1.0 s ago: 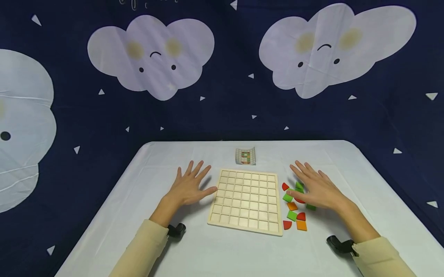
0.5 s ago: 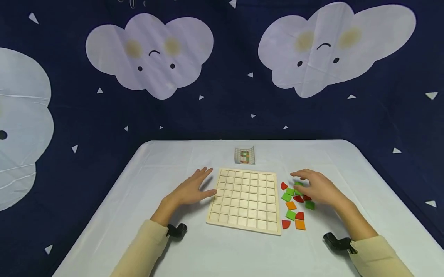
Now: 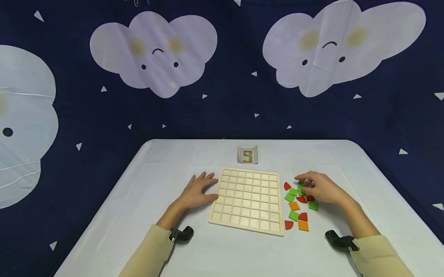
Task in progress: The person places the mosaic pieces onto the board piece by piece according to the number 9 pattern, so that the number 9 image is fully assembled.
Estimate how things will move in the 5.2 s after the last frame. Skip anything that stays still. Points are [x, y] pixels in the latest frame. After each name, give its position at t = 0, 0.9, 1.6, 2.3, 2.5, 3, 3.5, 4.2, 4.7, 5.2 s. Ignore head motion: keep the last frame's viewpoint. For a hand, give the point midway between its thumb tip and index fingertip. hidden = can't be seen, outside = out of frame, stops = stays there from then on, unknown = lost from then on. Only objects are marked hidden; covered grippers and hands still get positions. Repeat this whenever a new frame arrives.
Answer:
red quarter-circle mosaic piece: [311, 199] [311, 199] [311, 199] [312, 195] [312, 195] [312, 193] [312, 193] [310, 188] [306, 185] [303, 185]
right hand: [300, 185] [307, 192] [308, 191] [311, 194] [312, 193] [311, 195] [311, 195] [310, 189] [305, 186] [302, 185]

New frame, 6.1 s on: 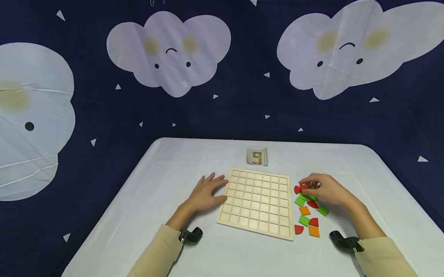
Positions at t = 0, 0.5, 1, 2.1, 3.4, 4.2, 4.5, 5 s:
red quarter-circle mosaic piece: [303, 187] [299, 185] [293, 184] [283, 181] [277, 183] [272, 183] [269, 184] [267, 184]
right hand: [300, 188] [296, 186] [291, 186] [281, 182] [277, 184] [271, 185] [268, 185] [267, 185]

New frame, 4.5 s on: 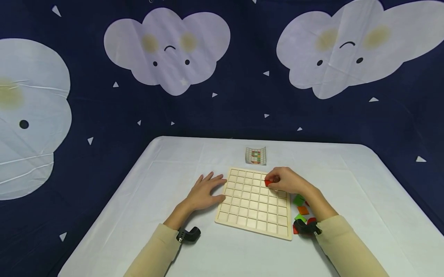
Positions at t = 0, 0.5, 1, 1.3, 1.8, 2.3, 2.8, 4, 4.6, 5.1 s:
right hand: [267, 184] [265, 185] [265, 185] [265, 185] [270, 182] [278, 181] [286, 180] [302, 182] [308, 183] [313, 187]

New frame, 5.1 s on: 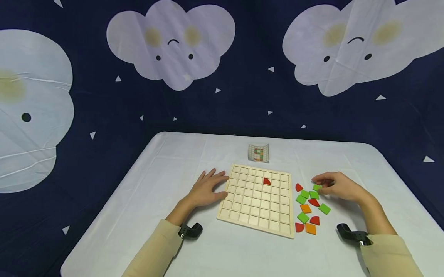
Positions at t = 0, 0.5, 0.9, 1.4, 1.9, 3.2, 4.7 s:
green square mosaic piece: [316, 187] [318, 187] [317, 187] [314, 184] [305, 181] [289, 179] [275, 178]
right hand: [317, 186] [317, 188] [318, 188] [314, 185] [305, 182] [287, 179] [274, 179]

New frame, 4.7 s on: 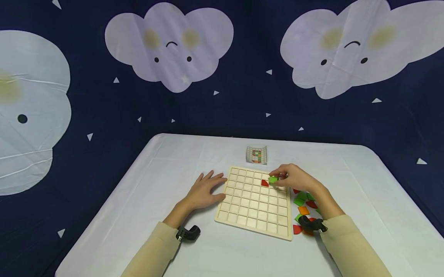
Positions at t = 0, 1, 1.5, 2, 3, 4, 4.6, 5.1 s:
green square mosaic piece: [273, 180] [265, 181] [262, 179] [258, 180] stops
right hand: [272, 180] [264, 181] [262, 180] [257, 182] [256, 182] [261, 178] [272, 179] [280, 183]

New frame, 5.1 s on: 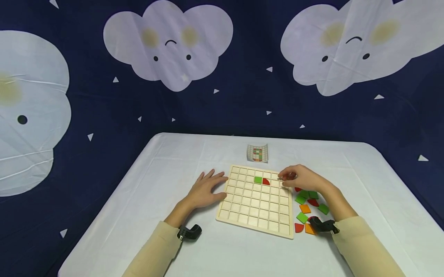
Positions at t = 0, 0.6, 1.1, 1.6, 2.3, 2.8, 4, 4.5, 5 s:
red quarter-circle mosaic piece: [298, 189] [298, 189] [298, 189] [297, 186] [297, 186] [295, 186] [295, 185] [288, 183] [282, 181]
right hand: [281, 181] [289, 183] [296, 187] [297, 185] [297, 186] [295, 186] [295, 187] [288, 184] [282, 181]

